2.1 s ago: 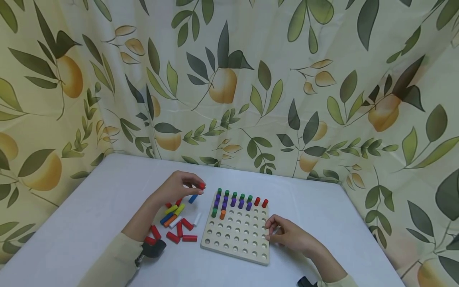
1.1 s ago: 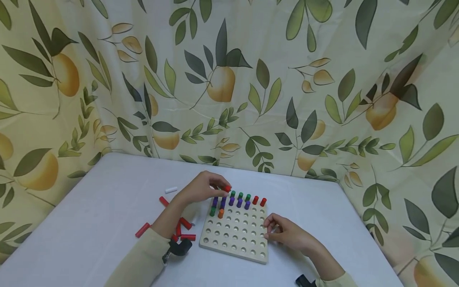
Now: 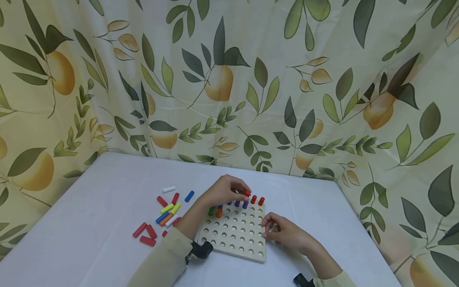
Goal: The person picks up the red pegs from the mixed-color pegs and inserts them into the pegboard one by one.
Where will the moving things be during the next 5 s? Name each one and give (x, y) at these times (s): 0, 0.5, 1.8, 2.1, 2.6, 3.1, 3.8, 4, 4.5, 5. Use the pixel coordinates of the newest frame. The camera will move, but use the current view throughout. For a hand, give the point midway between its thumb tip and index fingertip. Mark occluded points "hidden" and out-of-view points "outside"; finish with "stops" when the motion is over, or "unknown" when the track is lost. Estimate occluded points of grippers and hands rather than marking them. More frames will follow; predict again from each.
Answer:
red peg: (247, 193) (254, 195) (254, 197) (255, 198) (255, 199) (255, 199) (256, 202) stops
left hand: (257, 195) (264, 197) (265, 200) (265, 199) (266, 201) stops

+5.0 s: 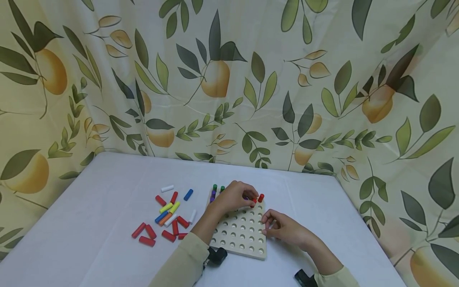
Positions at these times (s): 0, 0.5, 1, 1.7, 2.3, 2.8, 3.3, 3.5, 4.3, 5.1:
left hand: (265, 201) (265, 198) (264, 198) (266, 197) (242, 191) (225, 189) (205, 192) (196, 190) (169, 187) (161, 193)

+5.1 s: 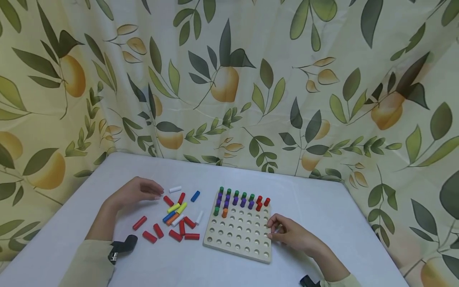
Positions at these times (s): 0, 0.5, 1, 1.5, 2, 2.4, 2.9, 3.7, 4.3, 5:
red peg: (169, 201) (169, 201) (169, 200) (169, 199) (167, 196) (168, 196) (170, 192) (185, 183) (208, 187) (227, 191)
left hand: (170, 194) (176, 196) (177, 198) (176, 195) (178, 194) (179, 197) (180, 193) (196, 184) (217, 188) (236, 192)

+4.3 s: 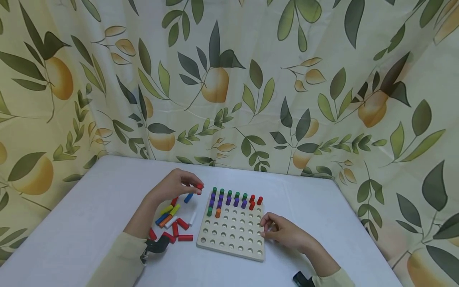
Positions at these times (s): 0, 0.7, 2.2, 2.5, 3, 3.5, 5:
red peg: (199, 187) (218, 190) (246, 194) (252, 195) (259, 197) stops
left hand: (209, 188) (229, 192) (257, 197) (262, 197) (269, 198) stops

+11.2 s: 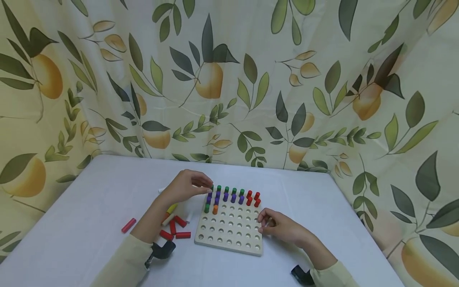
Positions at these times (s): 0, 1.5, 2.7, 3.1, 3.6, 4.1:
red peg: (128, 226) (128, 226) (128, 222) (129, 219) (132, 210) (132, 204)
left hand: (219, 188) (146, 209) (146, 219) (145, 219) (145, 211) (145, 205)

